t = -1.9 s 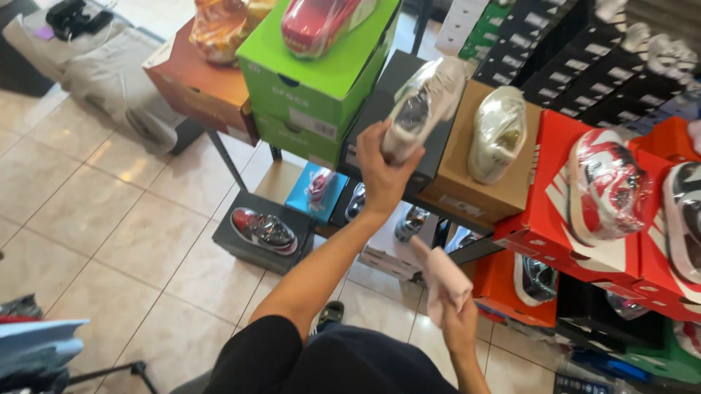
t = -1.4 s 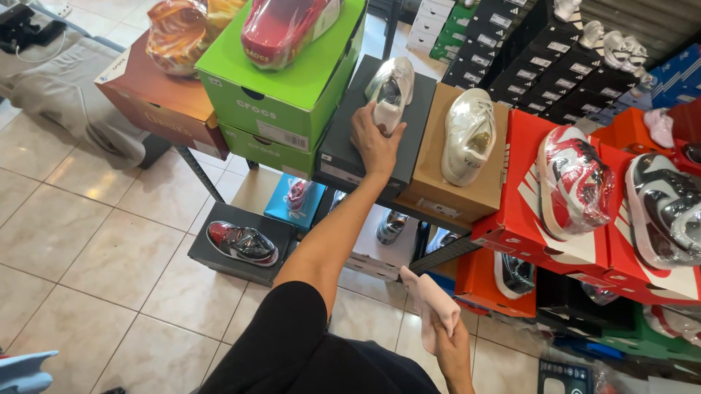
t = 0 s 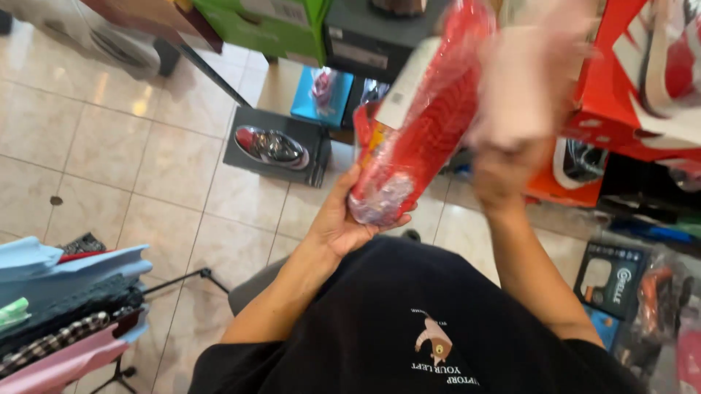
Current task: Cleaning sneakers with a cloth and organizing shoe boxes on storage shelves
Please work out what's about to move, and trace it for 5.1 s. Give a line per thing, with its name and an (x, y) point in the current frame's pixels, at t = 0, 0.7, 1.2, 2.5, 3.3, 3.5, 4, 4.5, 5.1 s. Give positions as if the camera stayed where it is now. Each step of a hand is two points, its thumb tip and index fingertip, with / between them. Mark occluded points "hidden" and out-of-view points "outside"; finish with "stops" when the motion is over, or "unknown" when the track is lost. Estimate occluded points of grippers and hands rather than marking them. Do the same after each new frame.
pink cleaning cloth: (524, 82) (405, 165) (420, 167) (404, 209) (423, 200) (415, 197) (402, 199) (399, 194) (326, 186)
plastic-wrapped red Crocs clog: (422, 118) (362, 207) (373, 210) (265, 26) outside outside stops
left hand: (354, 164)/(381, 162) (355, 242)/(336, 184) (349, 247)/(342, 196) (315, 129)/(208, 116) outside outside (331, 246)/(322, 248) (270, 197)/(255, 194) outside
right hand: (448, 112)/(476, 74) (415, 191)/(407, 163) (414, 181)/(419, 174) (417, 211)/(411, 208) (436, 201)/(433, 201) (427, 200)/(422, 198) (413, 188)/(416, 180) (409, 188)/(408, 182) (339, 184)/(341, 183)

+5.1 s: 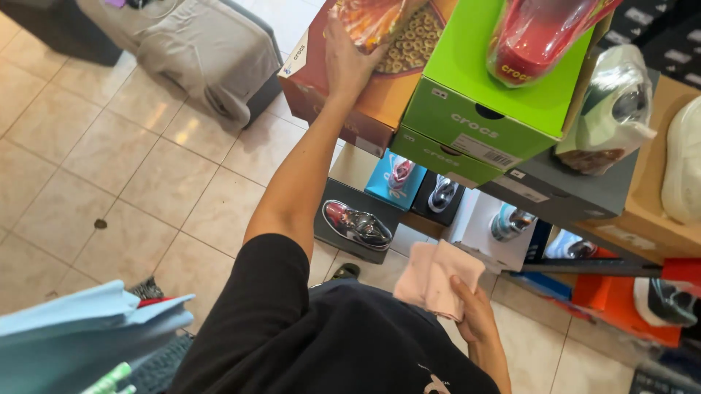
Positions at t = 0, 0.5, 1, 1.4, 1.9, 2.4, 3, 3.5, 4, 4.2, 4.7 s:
pink cleaning cloth: (438, 278) (416, 224) (486, 241) outside outside outside (546, 278) (534, 262) (482, 236) (480, 211) (486, 209)
plastic-wrapped orange patterned clog: (375, 19) (315, 103) (483, 209) outside outside outside stops
Honey Nut Cheerios Crocs shoe box: (356, 79) (356, 79) (356, 79) (356, 79) (356, 79) (356, 79) (407, 100) (391, 110) (298, 125) (267, 142) (244, 160)
green Crocs shoe box: (444, 156) (444, 156) (444, 156) (444, 156) (444, 156) (444, 156) (444, 156) (444, 156) (444, 156) (497, 178) (495, 171)
left hand: (384, 47)/(332, 9) (315, 175)/(256, 153) (436, 296)/(361, 240) (656, 316)/(605, 224) (697, 259)/(641, 211) (440, 190)/(406, 177) (392, 111)/(365, 129) (380, 115)/(368, 122) (288, 171)/(279, 173) (255, 204)/(250, 200) (237, 239)/(237, 225)
right hand: (458, 281)/(451, 276) (431, 225)/(435, 216) (477, 244)/(477, 240) (668, 304)/(682, 301) outside outside (554, 287)/(564, 277) (580, 237)/(562, 234) (490, 208)/(508, 180) (487, 193)/(502, 171) (482, 186)/(503, 170)

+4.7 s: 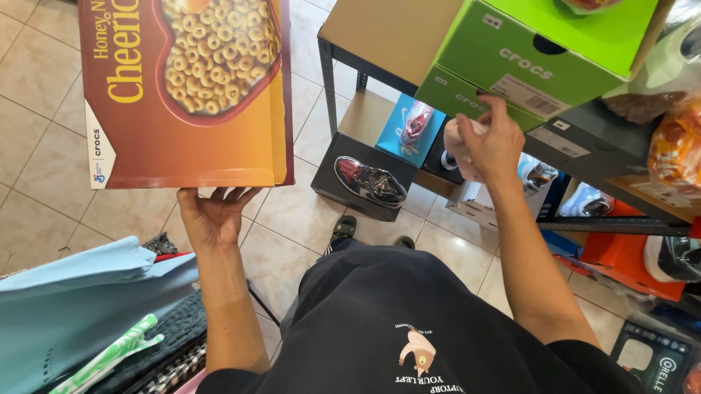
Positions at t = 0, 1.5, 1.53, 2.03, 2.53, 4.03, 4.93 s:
pink cleaning cloth: (461, 144) (479, 70) (480, 66) (463, 37) hidden (545, 295) (539, 298)
Honey Nut Cheerios Crocs shoe box: (186, 90) (94, 108) (94, 109) (104, 129) (139, 134) (615, 95) (584, 31)
green Crocs shoe box: (548, 53) outside outside outside hidden outside outside
green Crocs shoe box: (471, 101) (392, 30) (391, 28) (366, 20) hidden (347, 20) (347, 20)
left hand: (188, 178)/(195, 166) (148, 213)/(158, 194) (148, 214)/(158, 196) (156, 229)/(164, 210) (174, 242)/(181, 222) (482, 180)/(409, 155) (482, 110)/(422, 101)
right hand: (458, 119)/(482, 100) outside outside outside unknown

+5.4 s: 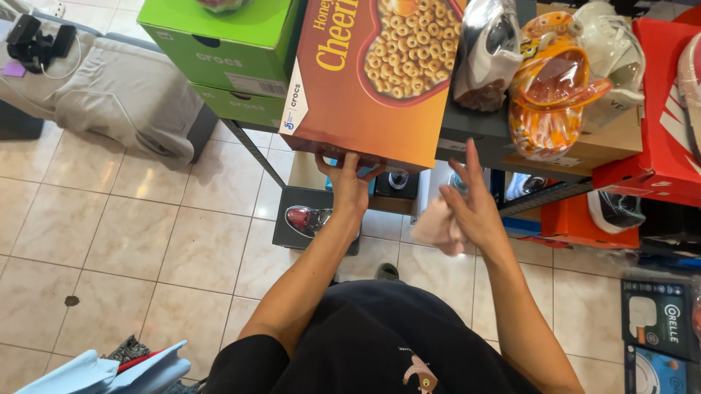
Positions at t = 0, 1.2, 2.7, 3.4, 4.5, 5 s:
pink cleaning cloth: (438, 225) (394, 223) (592, 174) (439, 120) (295, 160) (361, 212)
plastic-wrapped orange patterned clog: (551, 90) (551, 90) (638, 53) (463, 19) (381, 66) (381, 66)
Honey Nut Cheerios Crocs shoe box: (375, 79) (355, 74) (412, 60) (377, 92) stops
green Crocs shoe box: (225, 44) (225, 44) (225, 44) (225, 44) (235, 54) (274, 74)
green Crocs shoe box: (239, 106) (239, 106) (239, 106) (239, 106) (254, 93) (280, 99)
left hand: (360, 142)/(318, 149) (335, 149)/(303, 155) (376, 112)/(344, 125) (330, 116)/(290, 127) (215, 99)/(189, 56) (194, 71)/(213, 55)
right hand: (441, 185)/(468, 138) (403, 170)/(415, 131) (657, 126)/(622, 123) (488, 92)/(457, 88) (286, 119)/(298, 83) (357, 178)/(359, 161)

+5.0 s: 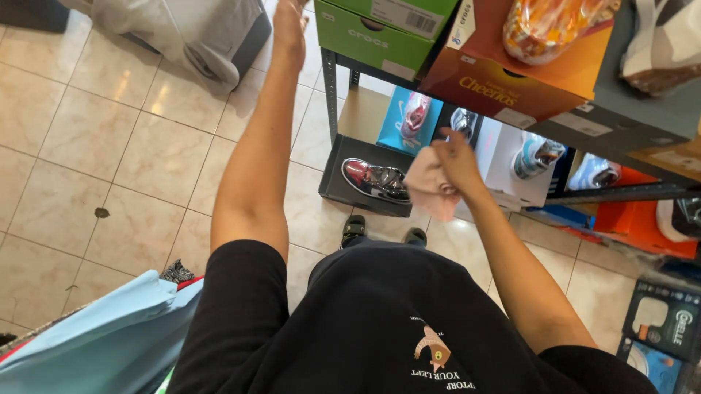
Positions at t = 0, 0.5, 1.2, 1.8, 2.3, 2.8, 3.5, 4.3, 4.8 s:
pink cleaning cloth: (432, 184) (494, 177) (501, 159) (492, 148) (407, 137) (399, 134) (392, 129) (403, 110) (431, 156)
green Crocs shoe box: (392, 13) (366, 11) (373, 23) (373, 8) (379, 7) (378, 10) (382, 8) (372, 5) outside
green Crocs shoe box: (372, 44) (368, 51) (371, 53) (366, 44) (363, 41) (360, 40) (358, 40) (358, 43) (379, 17)
left hand: outside outside outside outside (305, 1)/outside outside (300, 6)/(310, 13) (302, 19)/outside (321, 37)/(310, 4)
right hand: (438, 148)/(441, 130) (522, 144)/(529, 137) (534, 125)/(536, 132) (515, 121)/(517, 122) (411, 90)/(427, 58) (392, 89)/(420, 51) (386, 85)/(409, 43) (405, 62)/(432, 11) (419, 114)/(434, 79)

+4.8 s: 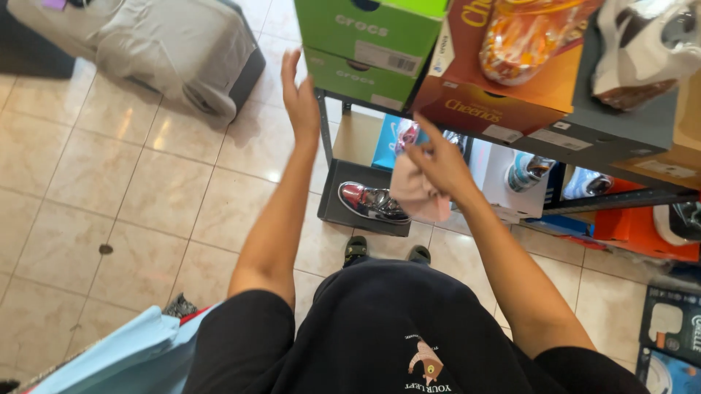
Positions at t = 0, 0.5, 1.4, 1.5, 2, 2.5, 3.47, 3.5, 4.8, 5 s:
pink cleaning cloth: (419, 186) (493, 180) (534, 199) (562, 194) (602, 190) (602, 196) (653, 171) (651, 171) (617, 174) (616, 150)
left hand: (310, 79)/(299, 50) (408, 115)/(415, 93) (463, 149)/(471, 121) (502, 151)/(514, 113) (521, 125)/(552, 83) (519, 134)/(557, 97) (597, 138)/(633, 112) (596, 137)/(637, 111) (587, 128)/(629, 102) (592, 132)/(629, 104)
right hand: (406, 148)/(418, 114) (514, 146)/(542, 132) (552, 163)/(578, 145) (582, 162)/(620, 143) (625, 156)/(646, 129) (627, 164)/(645, 139) (665, 151)/outside (662, 150)/(699, 120) (654, 136)/(657, 148) (649, 130)/(645, 137)

